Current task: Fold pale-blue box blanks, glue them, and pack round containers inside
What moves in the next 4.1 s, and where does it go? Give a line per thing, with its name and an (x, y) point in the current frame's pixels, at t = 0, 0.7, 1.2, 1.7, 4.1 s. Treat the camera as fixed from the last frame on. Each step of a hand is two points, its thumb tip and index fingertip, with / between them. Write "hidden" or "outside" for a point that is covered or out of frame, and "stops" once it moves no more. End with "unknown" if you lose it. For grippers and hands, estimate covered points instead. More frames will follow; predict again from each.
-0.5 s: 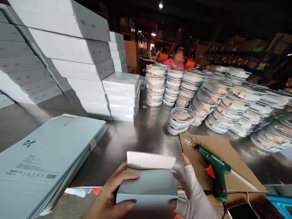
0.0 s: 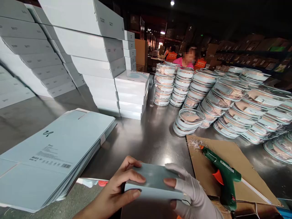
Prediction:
pale-blue cardboard box: (153, 192) (148, 190) (117, 160) (160, 164) (156, 157)
green hot glue gun: (224, 173) (224, 173) (224, 173) hidden (211, 164)
round clear container: (190, 119) (190, 119) (194, 111) (172, 145) hidden
left hand: (135, 186)/(137, 181) (123, 186)/(133, 157) (106, 161)/(110, 156) (143, 170)/(145, 142) (146, 159)/(146, 141)
right hand: (174, 203)/(170, 178) (191, 148)/(176, 143) (202, 109)/(203, 108) (192, 137)/(189, 131) (199, 170)/(196, 167)

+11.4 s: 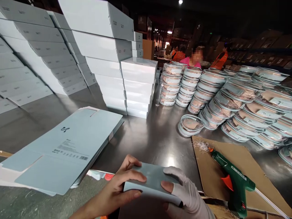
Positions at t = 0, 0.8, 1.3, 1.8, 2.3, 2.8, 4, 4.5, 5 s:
pale-blue cardboard box: (150, 192) (150, 175) (155, 167) (160, 159) (160, 159) (153, 159) (162, 152) (160, 157) (160, 155)
green hot glue gun: (234, 178) (234, 178) (234, 178) (234, 178) (234, 178) (233, 176) hidden (231, 162) hidden
round clear container: (190, 125) (190, 125) (182, 120) (187, 130) (160, 147) hidden hidden hidden hidden
left hand: (139, 192)/(143, 183) (121, 177)/(125, 145) unknown
right hand: (167, 205)/(163, 185) (197, 140)/(182, 136) (187, 116)/(188, 115) (216, 108)/(201, 114) (166, 171)/(178, 140) (227, 172)/(230, 171) unknown

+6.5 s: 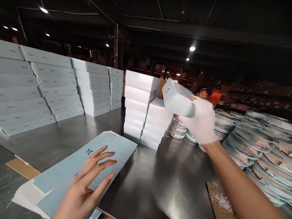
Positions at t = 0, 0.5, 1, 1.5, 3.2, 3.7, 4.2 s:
pale-blue cardboard box: (179, 100) (163, 101) stops
pale-blue cardboard box: (89, 165) (87, 175) (136, 200) outside outside outside outside
left hand: (109, 173)/(116, 167) (93, 149)/(81, 151) unknown
right hand: (179, 118)/(187, 101) (166, 120)/(170, 103) (176, 188)/(179, 177) outside/(193, 205) unknown

